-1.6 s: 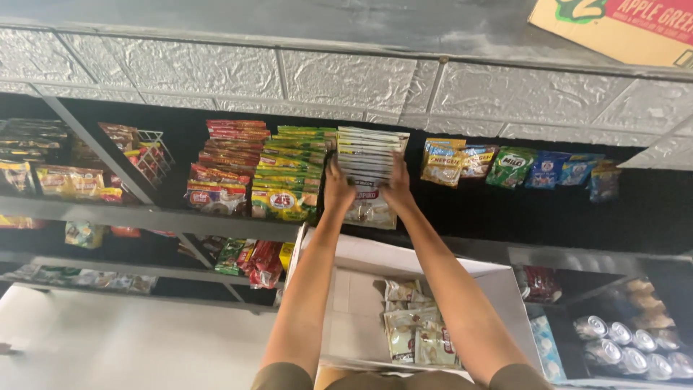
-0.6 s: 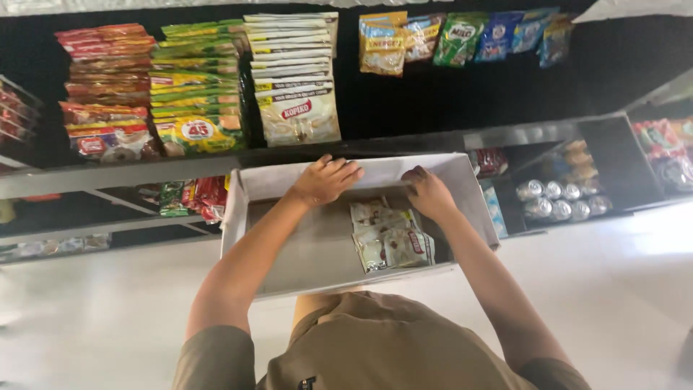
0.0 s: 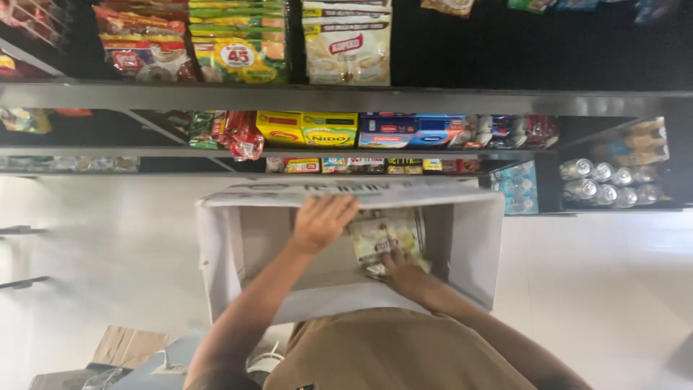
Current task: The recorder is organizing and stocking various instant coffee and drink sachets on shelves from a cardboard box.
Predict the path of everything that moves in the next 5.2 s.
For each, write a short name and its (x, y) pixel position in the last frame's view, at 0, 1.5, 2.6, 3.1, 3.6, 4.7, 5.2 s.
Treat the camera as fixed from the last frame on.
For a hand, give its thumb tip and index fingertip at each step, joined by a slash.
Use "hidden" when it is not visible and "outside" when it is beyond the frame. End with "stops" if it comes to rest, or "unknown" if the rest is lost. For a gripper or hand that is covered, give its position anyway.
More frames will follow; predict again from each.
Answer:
white cardboard box: (352, 249) (347, 203) (341, 208) (341, 208) (341, 208) (341, 208) (322, 223)
cream Kopiko coffee sachet: (387, 245) (385, 162) (412, 147) (427, 63) (409, 82) (394, 76) (394, 76)
cream Kopiko coffee sachet: hidden (375, 238) (375, 238) (375, 238) (375, 238) (393, 192) (431, 99)
left hand: (345, 210)/(355, 201) (351, 146)/(366, 132) (396, 124)/(394, 104) (382, 59)/(369, 40) (386, 109)/(384, 95) (378, 201)/(383, 188) (364, 141)/(355, 127)
right hand: (388, 282)/(385, 255) (393, 158)/(404, 140) (430, 114)/(448, 90) (470, 62)/(478, 63) (420, 92)/(427, 85) (401, 198)/(406, 190) (449, 97)/(476, 76)

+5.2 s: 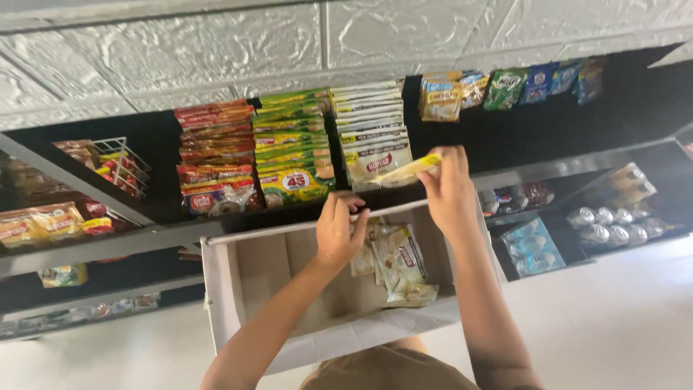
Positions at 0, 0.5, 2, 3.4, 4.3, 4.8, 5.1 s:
white cardboard box: (349, 284) (356, 282) (347, 263) stops
cream Kopiko coffee sachet: (409, 171) (379, 166) (380, 154) hidden hidden hidden hidden
cream Kopiko coffee sachet: (401, 258) (401, 258) (407, 205) (378, 151) (378, 151) hidden hidden
cream Kopiko coffee sachet: hidden hidden (399, 240) (395, 237) (405, 204) (375, 158) (372, 159)
left hand: (368, 212)/(361, 202) (363, 199)/(356, 187) (379, 223)/(377, 211) (390, 257)/(400, 243) (373, 215)/(372, 210) (351, 180)/(341, 163) (353, 183)/(343, 167)
right hand: (422, 169)/(436, 152) (380, 171)/(381, 143) (421, 209)/(426, 196) (391, 171)/(389, 157) (426, 212)/(421, 202) (395, 149)/(391, 136) (374, 169)/(375, 154)

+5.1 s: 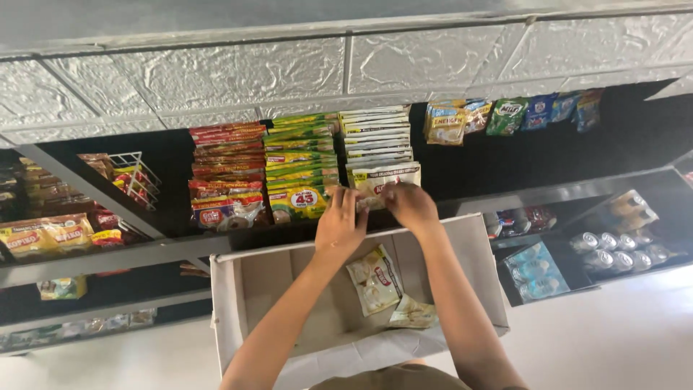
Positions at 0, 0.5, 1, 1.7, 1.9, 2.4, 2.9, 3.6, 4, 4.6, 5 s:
white cardboard box: (357, 301) (357, 301) (357, 301) (357, 301) (357, 301) (361, 285) (371, 276) stops
cream Kopiko coffee sachet: (376, 280) (381, 275) (388, 281) (389, 175) (380, 181) (391, 175) (391, 175) (391, 175) (391, 175) hidden hidden
cream Kopiko coffee sachet: (414, 313) (414, 313) (414, 313) (414, 313) (414, 313) (414, 313) (427, 295) (429, 278) (417, 250) (421, 171) (402, 173)
left hand: (366, 209)/(358, 194) (388, 268)/(396, 259) (385, 280)/(386, 261) (355, 211)/(351, 207) (359, 217)/(355, 211) (404, 289)/(408, 277) (402, 300)/(404, 280) (400, 265)/(388, 260) (399, 245)/(400, 232) (384, 171)/(372, 155) (382, 176)/(365, 142)
right hand: (385, 194)/(387, 180) (388, 193)/(387, 191) (417, 262)/(418, 240) (408, 160)/(403, 151) (377, 174)/(371, 162) (428, 221)/(424, 215) (456, 269)/(453, 263) (436, 267)/(436, 264) (450, 231)/(456, 218) (440, 175)/(442, 167) (420, 174)/(435, 162)

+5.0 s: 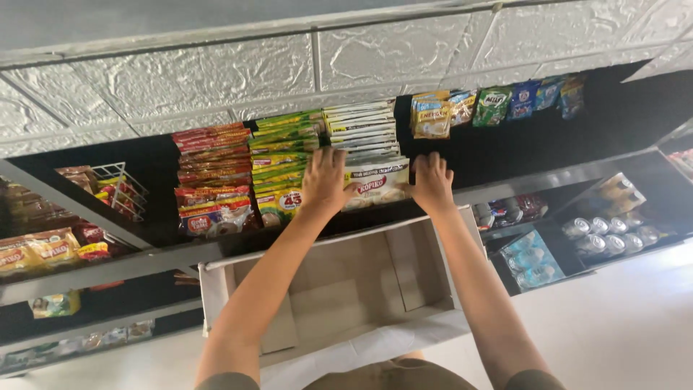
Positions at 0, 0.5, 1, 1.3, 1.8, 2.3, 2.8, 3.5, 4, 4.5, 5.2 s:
white cardboard box: (346, 298) (346, 298) (346, 298) (346, 298) (346, 298) (346, 298) (346, 298) (339, 321) outside outside outside
cream Kopiko coffee sachet: (376, 184) (379, 183) (383, 179) (382, 183) (371, 186) (366, 184) (371, 183) (360, 174) (360, 174) (360, 174) hidden
left hand: (359, 186)/(340, 152) (361, 191)/(358, 162) (360, 176)/(359, 154) (381, 178)/(367, 149) (370, 165)/(355, 144) (366, 159)/(356, 143) (373, 166)/(362, 144) (322, 283)/(331, 267) (241, 375)/(246, 361) outside outside
right hand: (398, 180)/(412, 167) (373, 197)/(372, 200) (372, 201)/(379, 203) (371, 202)/(377, 204) (369, 194)/(388, 162) (359, 196)/(375, 155) (360, 199)/(375, 152) (340, 346)/(337, 335) outside/(310, 384) outside outside

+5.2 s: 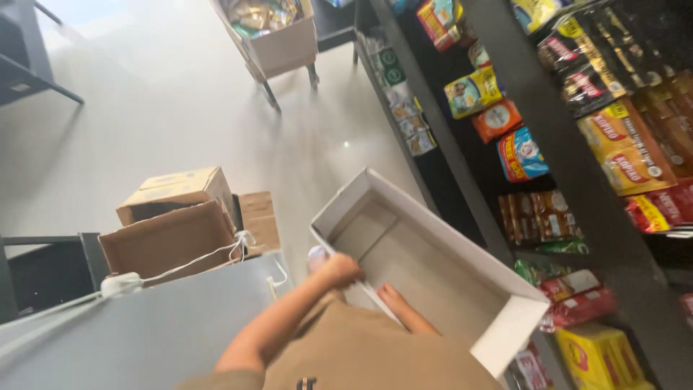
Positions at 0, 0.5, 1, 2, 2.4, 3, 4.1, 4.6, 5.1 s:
white cardboard box: (428, 271) (406, 240) (400, 225) (415, 207) (424, 207) (467, 232) (447, 345) stops
yellow Energen sachet: hidden hidden hidden hidden hidden hidden (338, 269) (365, 315) (403, 290)
left hand: (352, 283)/(359, 281) (339, 264)/(360, 256) (341, 256)/(359, 251) (358, 237)/(358, 223) (350, 242)/(355, 226) (371, 261)/(367, 257) (331, 250)/(330, 247) (349, 260)/(360, 251) (364, 231)/(359, 226)
right hand: (377, 288)/(377, 290) (373, 265)/(379, 264) (373, 253)/(373, 252) (424, 266)/(444, 250) (434, 268)/(451, 250) (423, 247)/(417, 242) (353, 274)/(363, 271) (400, 320)/(405, 321) (390, 324)/(405, 324)

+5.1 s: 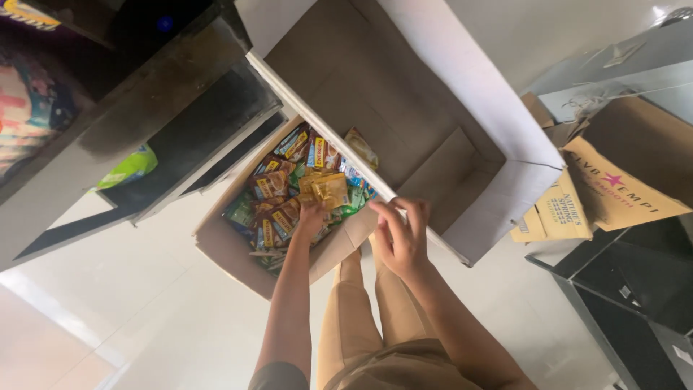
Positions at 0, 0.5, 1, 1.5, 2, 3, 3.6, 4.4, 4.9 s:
yellow Energen sachet: (312, 193) (316, 185) (307, 180) (342, 213) (353, 140) stops
yellow Energen sachet: (330, 191) (330, 191) (330, 191) (330, 191) (330, 191) (345, 214) (339, 240) (305, 262) (317, 173)
left hand: (325, 201)/(324, 203) (327, 206)/(324, 196) (309, 193)/(314, 191) (367, 261)/(368, 238) (321, 243)/(316, 225) (335, 224)/(325, 215) (342, 251)/(343, 252) (190, 289)/(238, 275) (360, 224)/(353, 224)
right hand: (386, 216)/(376, 201) (361, 220)/(356, 211) (344, 251)/(339, 240) (353, 228)/(352, 215) (371, 201)/(367, 172) (358, 226)/(337, 221) (333, 257)/(313, 227) (326, 287)/(302, 227) (333, 227)/(308, 191)

